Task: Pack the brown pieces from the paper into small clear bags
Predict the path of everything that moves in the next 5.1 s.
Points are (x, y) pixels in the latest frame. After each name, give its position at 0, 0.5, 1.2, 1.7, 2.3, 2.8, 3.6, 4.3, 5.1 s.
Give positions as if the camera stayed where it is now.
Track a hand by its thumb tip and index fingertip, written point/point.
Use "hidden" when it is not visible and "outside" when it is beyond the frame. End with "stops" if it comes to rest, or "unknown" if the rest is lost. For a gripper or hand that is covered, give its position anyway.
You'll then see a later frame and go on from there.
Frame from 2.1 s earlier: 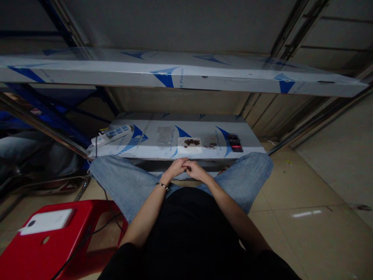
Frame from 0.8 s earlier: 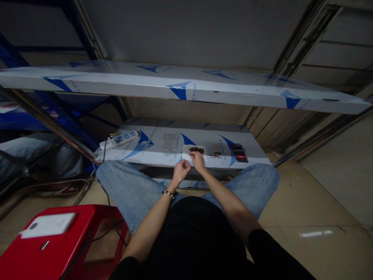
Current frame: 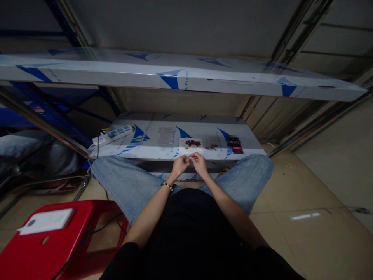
right hand: (191, 157)/(189, 158) (190, 159)/(188, 156) (191, 149)/(189, 148) (189, 147)/(188, 147) (191, 159)/(189, 159) (188, 161)/(188, 161) (198, 146)/(197, 145) (199, 146)/(197, 145) (191, 155)/(191, 156)

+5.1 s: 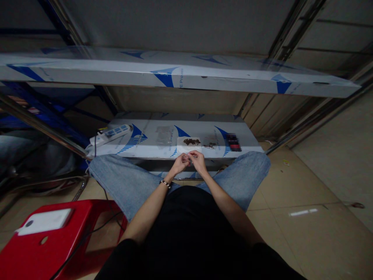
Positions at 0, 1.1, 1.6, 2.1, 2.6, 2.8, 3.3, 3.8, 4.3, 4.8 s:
left hand: (189, 164)/(189, 159) (191, 160)/(191, 160) (186, 155)/(187, 153) (183, 154)/(186, 152) (182, 153)/(184, 152) (182, 152)/(183, 152) (184, 155)/(185, 153) (192, 162)/(190, 161) (193, 164)/(193, 162) (193, 164)/(194, 161)
right hand: (189, 154)/(188, 155) (190, 153)/(189, 154) (198, 150)/(196, 150) (199, 145)/(197, 143) (197, 145)/(198, 144) (198, 145)/(197, 144) (199, 144)/(197, 143) (190, 155)/(190, 155) (188, 158)/(187, 159) (195, 153)/(194, 155)

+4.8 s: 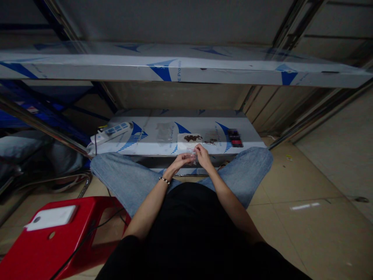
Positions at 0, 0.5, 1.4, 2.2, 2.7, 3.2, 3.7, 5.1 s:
small clear plastic bag: (192, 156) (191, 154) (189, 155) (186, 159) (182, 157) (184, 155) (185, 157) (190, 157)
left hand: (194, 160)/(195, 157) (191, 156)/(191, 154) (190, 154)/(190, 154) (187, 150)/(191, 151) (183, 149)/(185, 150) (183, 149)/(187, 147) (185, 151)/(186, 151) (193, 158)/(192, 156)
right hand: (196, 149)/(195, 151) (193, 149)/(192, 150) (189, 155)/(190, 152) (187, 163)/(187, 163) (196, 140)/(195, 140) (205, 137)/(203, 136) (202, 138)/(202, 138) (190, 155)/(188, 155)

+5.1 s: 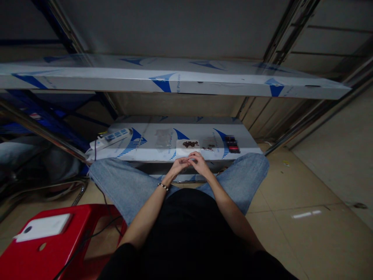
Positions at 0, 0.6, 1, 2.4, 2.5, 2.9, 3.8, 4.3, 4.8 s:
small clear plastic bag: (189, 163) (190, 164) (190, 163) (188, 163) (188, 164) (187, 166) (187, 165) (190, 166) (209, 141)
left hand: (191, 164)/(190, 162) (195, 169)/(196, 168) (187, 157)/(187, 160) (186, 157)/(186, 158) (187, 157)/(187, 159) (187, 159)/(186, 160) (186, 159)/(186, 161) (185, 161)/(187, 162) (186, 165)/(184, 161)
right hand: (188, 161)/(187, 161) (194, 157)/(194, 154) (191, 158)/(192, 155) (188, 156)/(189, 160) (188, 157)/(189, 161) (187, 158)/(188, 160) (188, 158)/(190, 162) (192, 158)/(192, 161) (215, 136)/(216, 132)

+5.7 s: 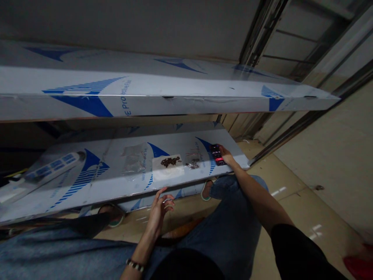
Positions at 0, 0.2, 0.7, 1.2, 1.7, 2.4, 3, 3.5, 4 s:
small clear plastic bag: hidden hidden hidden hidden hidden hidden (133, 169) (138, 182) (165, 188)
left hand: (168, 196)/(167, 188) (167, 196)/(167, 189) (166, 196)/(166, 189) (170, 202)/(172, 197) (166, 201)/(170, 196) (150, 186)/(153, 179) (141, 182)/(141, 172) (141, 180)/(144, 176) (166, 193)/(166, 182)

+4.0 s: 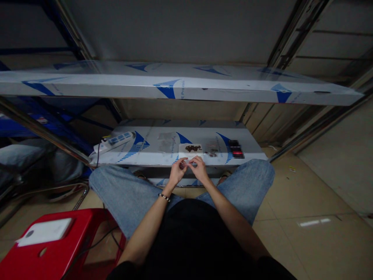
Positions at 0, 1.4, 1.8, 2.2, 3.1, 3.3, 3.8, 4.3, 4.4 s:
small clear plastic bag: (187, 163) (187, 181) (182, 170) (187, 173) (186, 169) (187, 168) (188, 171) (185, 169) (185, 170)
small brown piece: hidden hidden hidden hidden (199, 158) (194, 163) hidden hidden hidden
left hand: (187, 167)/(188, 160) (186, 181)/(191, 179) (184, 171)/(185, 168) (190, 175)/(190, 173) (190, 171)/(190, 170) stops
right hand: (189, 163)/(189, 164) (191, 185)/(184, 186) (200, 154)/(195, 152) (202, 149)/(201, 149) (200, 158)/(199, 159) (194, 162)/(193, 162) (189, 170)/(187, 171) (203, 149)/(198, 146) (203, 149)/(199, 145)

